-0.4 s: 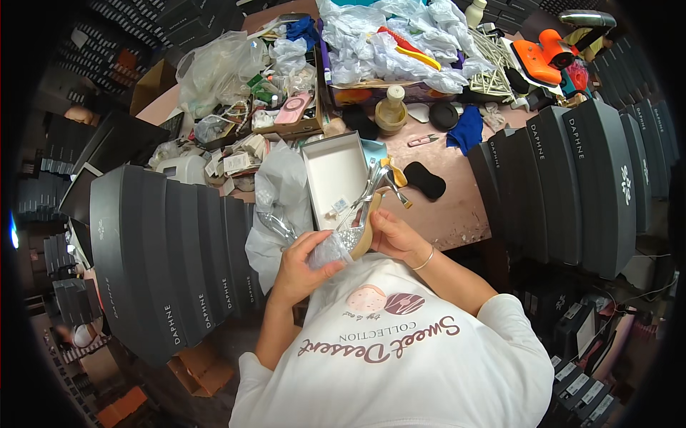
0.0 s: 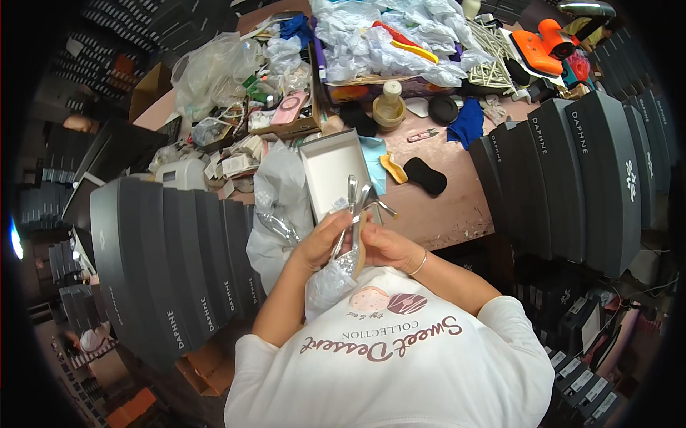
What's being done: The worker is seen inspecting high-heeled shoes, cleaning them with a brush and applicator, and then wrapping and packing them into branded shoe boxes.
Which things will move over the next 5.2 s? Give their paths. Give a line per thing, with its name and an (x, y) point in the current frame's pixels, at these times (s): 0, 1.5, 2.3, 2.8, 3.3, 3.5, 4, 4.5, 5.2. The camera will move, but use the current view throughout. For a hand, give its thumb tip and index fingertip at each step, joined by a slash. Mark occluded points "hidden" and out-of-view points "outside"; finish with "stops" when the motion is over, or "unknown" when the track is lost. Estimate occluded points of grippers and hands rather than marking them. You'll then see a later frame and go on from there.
silver high-heeled sandal: (348, 244) (332, 252) (340, 256) (338, 246) (291, 242) (299, 247) (309, 254) (305, 213) (305, 213)
silver high-heeled sandal: (279, 228) (279, 228) (279, 228) (279, 228) (279, 228) (279, 228) (279, 228) (279, 228) (261, 224)
small yellow cleaning eraser: (393, 169) (338, 249) (332, 216) (363, 164) (360, 208) (335, 230) (315, 226) (379, 163) (350, 222)
left hand: (349, 215)/(364, 216) (325, 221)/(346, 218) (332, 219)/(354, 222) (355, 243)/(350, 218) (268, 207)/(305, 213) (280, 215)/(315, 227) (294, 220)/(328, 218) (311, 204)/(301, 197) (270, 235)/(268, 222)
right hand: (366, 228)/(345, 238) (352, 262)/(346, 252) (351, 224)/(340, 220) (371, 170)/(369, 166) (370, 213)/(365, 206) (351, 242)/(342, 231) (334, 242)/(326, 232) (385, 165)/(383, 164) (352, 222)/(351, 223)

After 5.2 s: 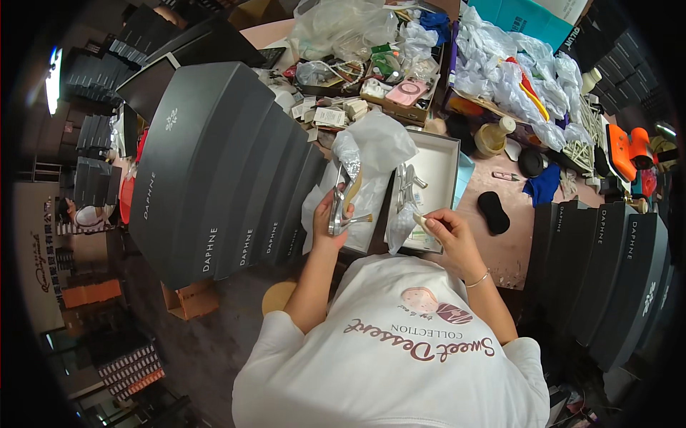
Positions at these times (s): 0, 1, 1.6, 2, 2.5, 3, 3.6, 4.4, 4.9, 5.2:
silver high-heeled sandal: (346, 184) (398, 200) (393, 186) (410, 216) (423, 244) (416, 266) (410, 236) (507, 187) (476, 193) (452, 226)
small yellow cleaning eraser: (421, 221) (381, 226) (379, 239) (426, 213) (450, 195) (384, 241) (450, 219) (512, 197) stops
left hand: (339, 198)/(341, 185) (367, 202)/(388, 198) (366, 184)/(383, 181) (374, 212)/(377, 178) (397, 222)/(422, 239) (396, 230)/(414, 248) (393, 225)/(413, 247) (349, 198)/(346, 190) (341, 192)/(351, 175) (361, 155)/(365, 149)
right hand: (428, 223)/(425, 224) (393, 248)/(390, 240) (394, 261)/(384, 240) (433, 220)/(420, 213) (463, 214)/(462, 206) (428, 240)/(421, 233) (494, 203)/(505, 173) (499, 241)/(488, 211) (477, 222)/(448, 210) (473, 251)/(441, 229)

